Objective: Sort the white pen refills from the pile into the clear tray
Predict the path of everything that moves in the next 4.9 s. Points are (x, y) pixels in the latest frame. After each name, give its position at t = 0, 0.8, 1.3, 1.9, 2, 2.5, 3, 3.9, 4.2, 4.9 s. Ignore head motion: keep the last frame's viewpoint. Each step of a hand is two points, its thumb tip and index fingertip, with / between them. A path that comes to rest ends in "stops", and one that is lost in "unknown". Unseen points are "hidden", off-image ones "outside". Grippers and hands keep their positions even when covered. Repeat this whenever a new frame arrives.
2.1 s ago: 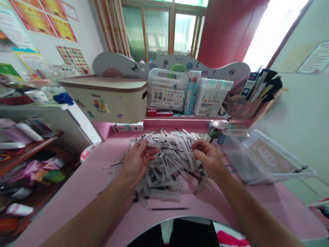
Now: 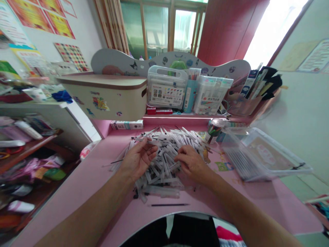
translucent white pen barrel: (150, 141) (150, 147) (150, 147) (151, 146) (152, 146) (159, 149) (159, 149) (163, 152) stops
left hand: (146, 140)/(150, 139) (145, 139)/(147, 141) (145, 139)/(148, 141) (146, 140)/(148, 141) (148, 140)/(150, 142) (160, 147)/(160, 146) (164, 149)/(163, 148) (166, 152)/(165, 149) stops
right hand: (182, 161)/(174, 163) (186, 161)/(178, 164) (181, 168)/(179, 170) (180, 167)/(179, 170) (182, 165)/(179, 167) (180, 157)/(181, 154) (180, 156)/(180, 153) (179, 156)/(179, 155) (179, 154)/(178, 156) (180, 153)/(178, 160)

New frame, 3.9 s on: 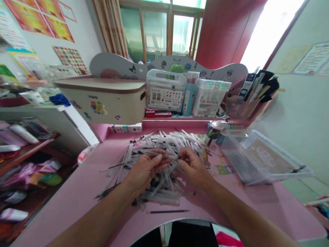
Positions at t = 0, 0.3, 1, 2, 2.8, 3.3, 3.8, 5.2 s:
translucent white pen barrel: (162, 156) (162, 156) (163, 157) (162, 156) (149, 147) (142, 141) (154, 143) (161, 155)
left hand: (165, 156)/(164, 153) (166, 157)/(165, 154) (165, 157)/(165, 154) (163, 154)/(164, 153) (153, 145)/(153, 146) (145, 141)/(149, 142) (157, 150)/(159, 148) (164, 158)/(171, 156)
right hand: (178, 160)/(179, 159) (179, 158)/(178, 160) (180, 157)/(178, 164) (180, 158)/(178, 162) (180, 157)/(177, 154) (175, 154)/(169, 151) (172, 150)/(167, 149) (171, 150)/(168, 150)

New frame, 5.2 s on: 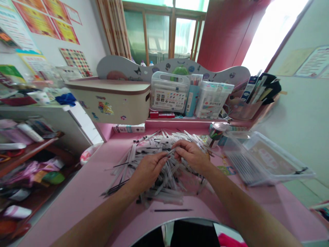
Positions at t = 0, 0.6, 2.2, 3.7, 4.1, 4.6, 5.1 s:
left hand: (168, 157)/(175, 156) (166, 157)/(167, 153) (164, 157)/(165, 146) (167, 164)/(175, 159) (168, 156)/(172, 157) (167, 153)/(168, 154) (167, 152)/(168, 154)
right hand: (175, 150)/(172, 150) (172, 150)/(170, 148) (247, 135)/(249, 139) (178, 184)/(183, 184) (201, 150)/(198, 152) (196, 153)/(196, 153) (205, 171)/(208, 174)

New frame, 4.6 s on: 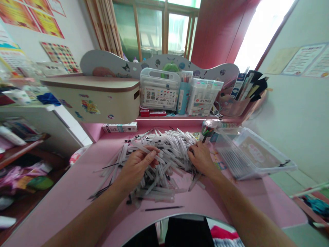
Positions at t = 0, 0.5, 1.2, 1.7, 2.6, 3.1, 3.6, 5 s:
translucent white pen barrel: (150, 153) (150, 154) (149, 151) (151, 145) (165, 160) (167, 162) (159, 155) (166, 163)
thin black pen refill: hidden hidden hidden (197, 148) (188, 150) (181, 157) hidden hidden
left hand: (157, 152)/(159, 153) (157, 150)/(158, 152) (152, 146)/(154, 150) (155, 153)/(156, 139) (163, 165)/(170, 158) (164, 167)/(170, 160) (160, 160)/(163, 160) (162, 166)/(169, 162)
right hand: (189, 151)/(189, 150) (196, 168)/(200, 171) (197, 166)/(198, 168) (206, 145)/(203, 146) (207, 141)/(205, 143) (196, 154)/(188, 148) (198, 162)/(198, 165) (182, 161)/(179, 160)

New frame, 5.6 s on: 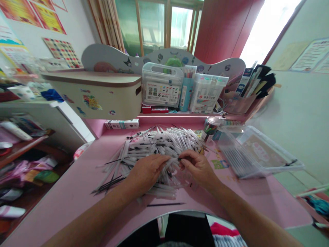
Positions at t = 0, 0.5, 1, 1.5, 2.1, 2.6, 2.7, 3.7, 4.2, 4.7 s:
translucent white pen barrel: (168, 161) (173, 161) (173, 161) (173, 161) (173, 161) (174, 161) (174, 161) (167, 159) (154, 152) (148, 148)
left hand: (165, 163)/(171, 159) (165, 164)/(171, 160) (165, 166)/(171, 162) (165, 166)/(171, 161) (166, 166)/(171, 162) (166, 165)/(172, 161) (167, 165)/(172, 161) (164, 161)/(171, 157) (158, 154)/(162, 149) (154, 150)/(154, 148)
right hand: (181, 161)/(179, 159) (181, 159)/(182, 167) (181, 158)/(178, 163) (181, 161)/(178, 162) (182, 162)/(179, 164) (182, 163)/(179, 163) (182, 165)/(179, 162) (182, 162)/(178, 165) (177, 177)/(172, 177) (181, 174)/(178, 171)

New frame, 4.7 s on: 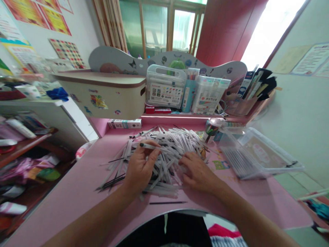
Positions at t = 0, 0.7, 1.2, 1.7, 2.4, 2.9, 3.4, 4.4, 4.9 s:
translucent white pen barrel: (152, 147) (165, 150) (165, 149) (164, 149) (166, 150) (167, 152) (166, 155) (260, 131) (266, 129)
translucent pen cap: hidden (185, 156) (185, 155) (188, 153) (187, 156) (183, 156) (182, 160) (281, 123) (282, 118)
left hand: (158, 149)/(158, 146) (162, 147)/(157, 146) (162, 147)/(160, 145) (162, 147)/(160, 147) (164, 148)/(161, 146) (167, 150)/(164, 149) (169, 154)/(166, 153) (167, 156)/(165, 146) (165, 155)/(165, 147)
right hand: (183, 173)/(180, 170) (186, 157)/(181, 154) (187, 156)/(181, 153) (187, 154)/(186, 151) (188, 155)/(191, 154) (184, 157)/(184, 157) (183, 161)/(185, 162) (261, 128)/(264, 127) (264, 122)/(267, 123)

